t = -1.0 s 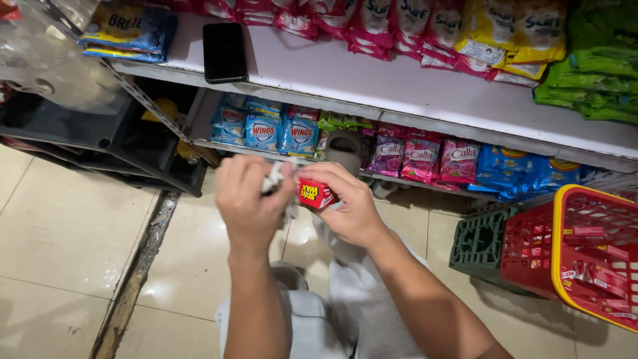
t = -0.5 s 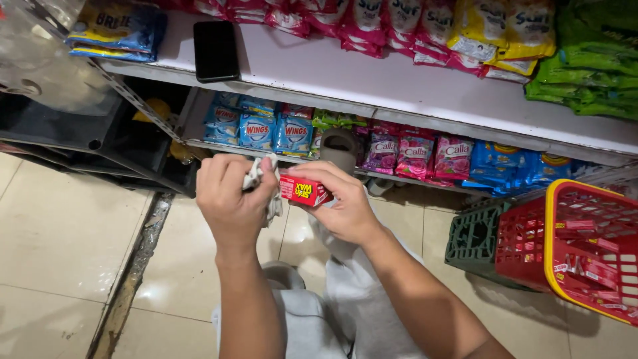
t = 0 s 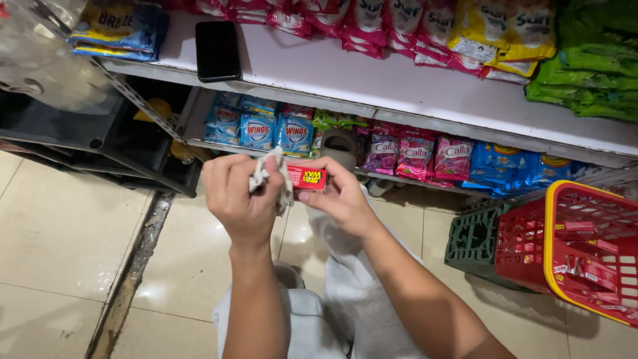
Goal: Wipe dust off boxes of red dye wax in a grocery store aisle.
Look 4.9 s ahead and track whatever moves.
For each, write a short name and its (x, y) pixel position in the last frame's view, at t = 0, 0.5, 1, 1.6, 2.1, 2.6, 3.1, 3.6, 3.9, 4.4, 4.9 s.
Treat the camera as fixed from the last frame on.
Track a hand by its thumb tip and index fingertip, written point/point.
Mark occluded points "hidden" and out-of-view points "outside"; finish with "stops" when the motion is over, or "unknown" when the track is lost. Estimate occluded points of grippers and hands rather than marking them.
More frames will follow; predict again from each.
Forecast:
red box of dye wax: (302, 178) (303, 160) (309, 151) (301, 156) (295, 157) (304, 168) (298, 176) (301, 176) (307, 159) (302, 160) (318, 188)
white wiping cloth: (274, 177) (298, 174) (316, 176) (311, 180) (318, 183) (270, 179) (265, 175) (279, 177) (322, 186) (310, 184) (291, 178)
left hand: (279, 162)/(265, 167) (314, 172)/(294, 168) (328, 173)/(305, 169) (321, 175)/(300, 174) (328, 179)/(307, 177) (260, 162)/(251, 173) (267, 161)/(252, 166) (279, 160)/(263, 168) (330, 181)/(314, 183) (302, 169)/(288, 173) (277, 155)/(271, 165)
right hand: (303, 196)/(301, 170) (337, 165)/(316, 144) (347, 158)/(320, 149) (337, 165)/(311, 150) (331, 167)/(306, 151) (333, 163)/(302, 152) (320, 166)/(296, 166) (320, 166)/(302, 153) (337, 157)/(314, 147) (322, 166)/(301, 168) (333, 164)/(294, 162)

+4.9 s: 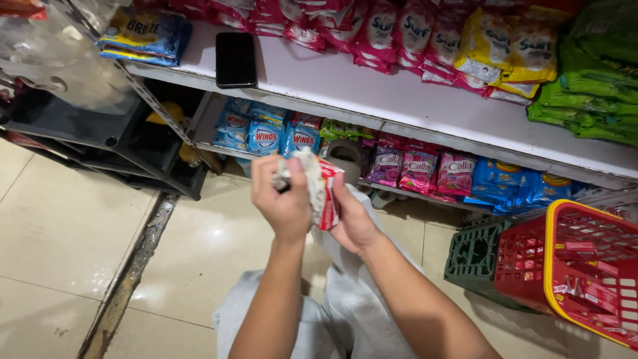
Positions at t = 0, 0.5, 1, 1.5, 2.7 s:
red box of dye wax: (327, 193) (333, 183) (332, 183) (357, 159) (407, 173)
white wiping cloth: (304, 182) (300, 185) (275, 191) (328, 222) (381, 235)
left hand: (292, 160)/(285, 169) (293, 163)/(286, 172) (262, 189)/(262, 190) (325, 174)/(335, 166) (375, 197)/(377, 168)
right hand: (344, 171)/(305, 168) (369, 164)/(318, 154) (383, 165)/(311, 157) (407, 175)/(396, 133) (473, 172)/(441, 140)

